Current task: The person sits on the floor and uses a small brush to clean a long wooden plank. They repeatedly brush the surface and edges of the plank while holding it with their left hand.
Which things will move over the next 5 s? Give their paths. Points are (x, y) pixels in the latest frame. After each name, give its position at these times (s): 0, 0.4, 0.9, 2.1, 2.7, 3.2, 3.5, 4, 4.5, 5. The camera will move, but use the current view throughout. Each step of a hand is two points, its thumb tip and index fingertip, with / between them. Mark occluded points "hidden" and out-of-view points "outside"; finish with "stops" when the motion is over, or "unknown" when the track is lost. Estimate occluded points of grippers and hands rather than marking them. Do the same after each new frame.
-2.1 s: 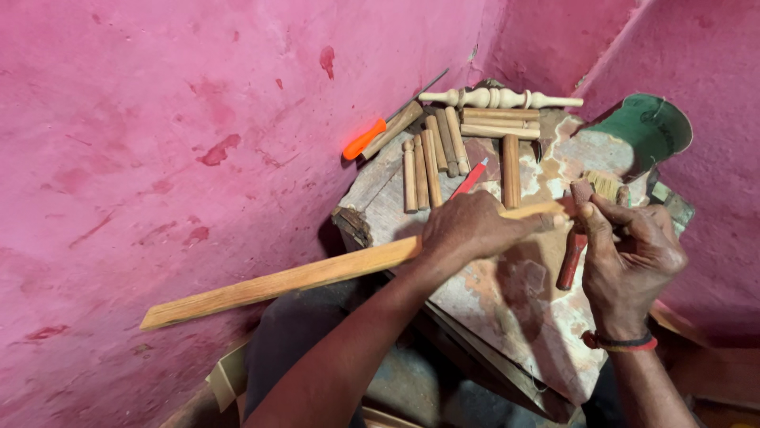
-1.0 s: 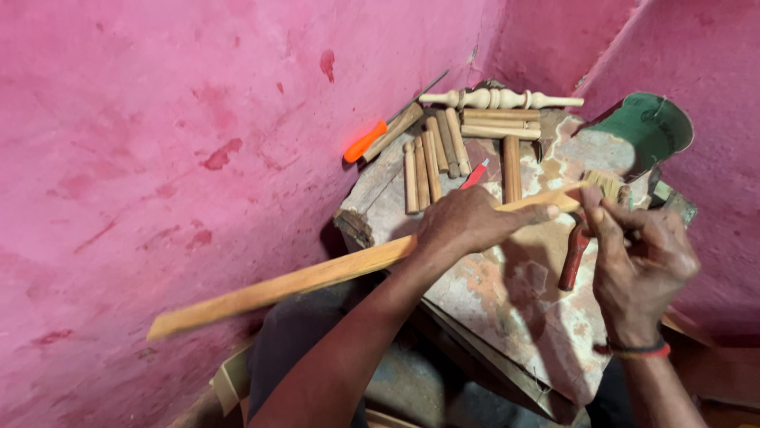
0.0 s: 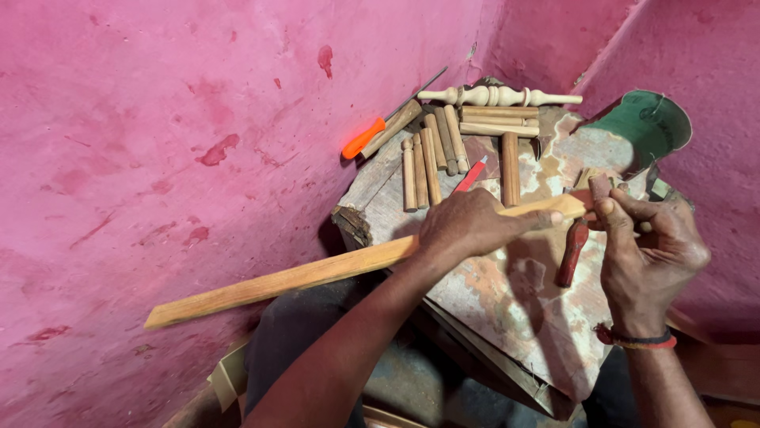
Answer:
long wooden plank: (366, 259) (367, 260) (370, 258) (371, 255) (374, 256) (384, 251) (378, 254) (369, 258) stops
small piece of sandpaper: (597, 190) (600, 197) (603, 198) (601, 189) (608, 198) (617, 195) (608, 197) stops
left hand: (552, 225)/(494, 242) (547, 221)/(492, 243) (548, 220)/(492, 240) (548, 219)/(497, 238) (548, 216)/(493, 235) (549, 213)/(507, 215) (549, 216)/(507, 217) (551, 228)/(500, 242) (544, 210)/(489, 219) (540, 217)/(481, 237)
right hand: (610, 204)/(611, 212) (612, 202)/(613, 211) (614, 207)/(614, 216) (614, 205)/(613, 214) (621, 206)/(622, 218) (628, 201)/(630, 210) (615, 204)/(619, 213) (609, 202)/(614, 210) (611, 205)/(614, 218) (611, 206)/(612, 219)

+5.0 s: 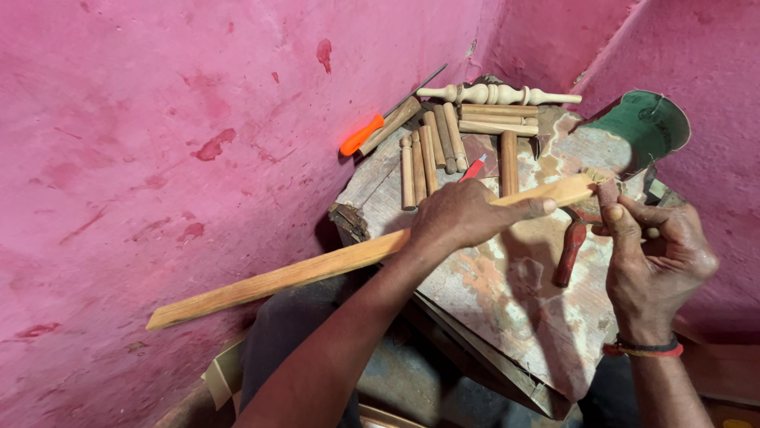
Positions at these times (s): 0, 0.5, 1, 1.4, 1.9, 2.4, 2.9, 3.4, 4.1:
small piece of sandpaper: (607, 194) (607, 194) (611, 193) (607, 188) (592, 194) (581, 192) (568, 189) (565, 189) (558, 190)
left hand: (543, 215)/(483, 234) (546, 219)/(488, 236) (543, 214)/(486, 232) (550, 226)/(491, 239) (553, 229)/(491, 235) (553, 227)/(494, 230) (548, 227)/(492, 239) (545, 217)/(489, 237) (548, 218)/(487, 226)
right hand: (615, 205)/(616, 219) (613, 204)/(615, 215) (618, 200)/(621, 213) (617, 197)/(620, 211) (601, 199)/(606, 214) (589, 196)/(597, 209) (580, 199)/(588, 206) (578, 203)/(585, 207) (566, 204)/(575, 205)

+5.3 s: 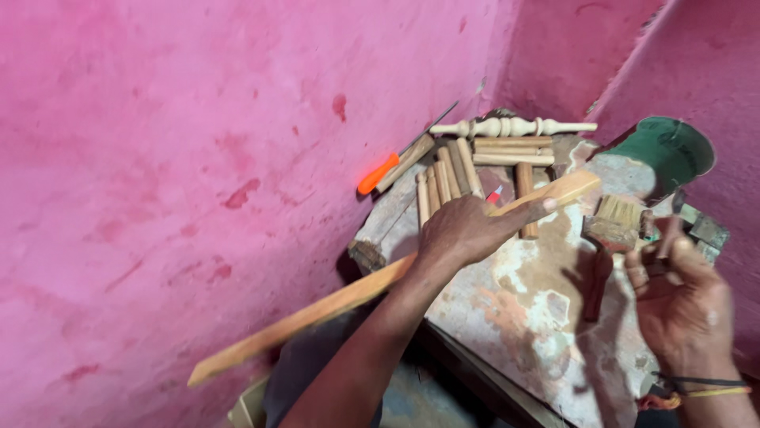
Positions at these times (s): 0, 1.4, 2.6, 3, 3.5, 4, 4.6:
long wooden plank: (395, 272) (396, 260) (396, 262) (386, 265) (382, 264) stops
small piece of sandpaper: (669, 235) (630, 201) (605, 208) (625, 206) (575, 222) (575, 219) (569, 225)
left hand: (546, 214)/(490, 246) (556, 216)/(516, 228) (557, 211)/(511, 227) (554, 213)/(515, 231) (550, 214)/(515, 236) (544, 216)/(508, 239) (546, 222)/(508, 249)
right hand: (682, 242)/(666, 227) (637, 211)/(638, 213) (605, 215)/(613, 219) (628, 212)/(630, 214) (581, 231)/(585, 229) (589, 222)/(593, 225) (574, 234)/(579, 233)

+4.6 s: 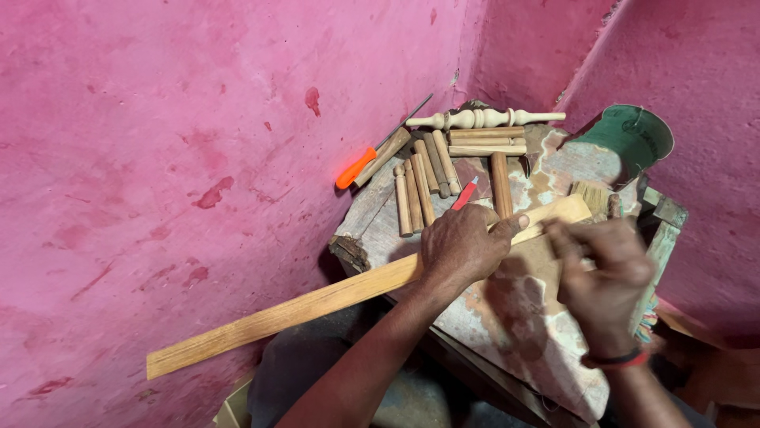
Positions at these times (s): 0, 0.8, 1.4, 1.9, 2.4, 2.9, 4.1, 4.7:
small piece of sandpaper: (550, 224) (530, 231) (587, 211) (540, 230) (538, 228) (577, 212) (531, 233) (568, 222)
left hand: (528, 223)/(495, 253) (527, 220)/(487, 252) (527, 222)/(490, 257) (524, 224)/(486, 254) (522, 224)/(483, 257) (523, 224)/(486, 253) (514, 218)/(484, 241) (514, 225)/(491, 247)
right hand: (555, 232)/(560, 230) (546, 236)/(549, 236) (586, 213)/(594, 216) (546, 239)/(553, 237) (548, 232)/(555, 232) (581, 214)/(588, 218) (536, 238)/(538, 245) (566, 223)/(574, 229)

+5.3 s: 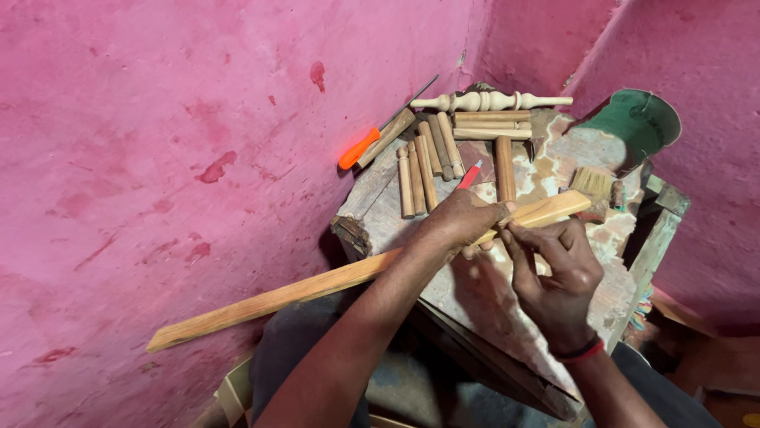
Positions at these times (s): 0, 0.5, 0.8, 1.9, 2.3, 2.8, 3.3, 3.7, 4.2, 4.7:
small piece of sandpaper: (503, 225) (504, 223) (507, 225) (585, 201) (588, 200) (555, 218) (518, 220) (505, 229) (494, 238) (479, 242)
left hand: (515, 205)/(501, 229) (513, 204)/(503, 230) (513, 207)/(487, 230) (507, 211)/(492, 233) (511, 211)/(490, 233) (508, 213)/(493, 236) (507, 208)/(490, 234) (509, 206)/(491, 230) (513, 208)/(477, 202) (510, 208)/(498, 228)
right hand: (514, 238)/(518, 234) (516, 229)/(519, 229) (522, 232)/(528, 227) (595, 197)/(603, 199) (597, 195)/(606, 199) (557, 215)/(563, 220) (525, 235)/(530, 228) (507, 235)/(510, 233) (500, 239)/(500, 235) (497, 251)/(498, 243)

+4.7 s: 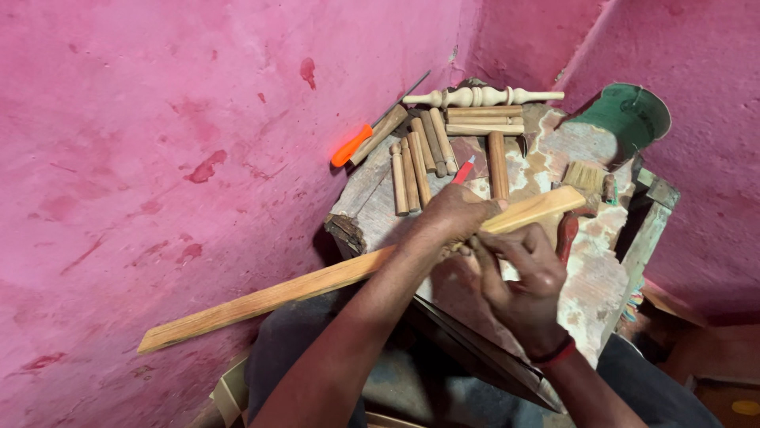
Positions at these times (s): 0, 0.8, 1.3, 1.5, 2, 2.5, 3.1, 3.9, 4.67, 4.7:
long wooden plank: (363, 266) (358, 264) (360, 265) (363, 262) (366, 264) (365, 260) (395, 253) (498, 222) (510, 218) (509, 219)
small piece of sandpaper: (474, 238) (568, 198) (572, 195) (490, 220) (491, 223) (623, 182) hidden hidden hidden hidden
left hand: (505, 203)/(492, 223) (505, 204)/(484, 220) (505, 201)/(486, 221) (504, 197)/(491, 216) (504, 202)/(484, 212) (505, 194)/(488, 214) (519, 204)/(500, 223) (524, 212)/(505, 226) (524, 209)/(510, 217) (526, 211)/(509, 218)
right hand: (492, 247)/(493, 239) (576, 197)/(585, 201) (578, 194)/(586, 194) (500, 238)/(506, 228) (504, 232)/(506, 231) (639, 200)/(621, 189) (561, 202)/(555, 213) (560, 208)/(544, 223) (615, 187)/(601, 201) (626, 185)/(610, 198)

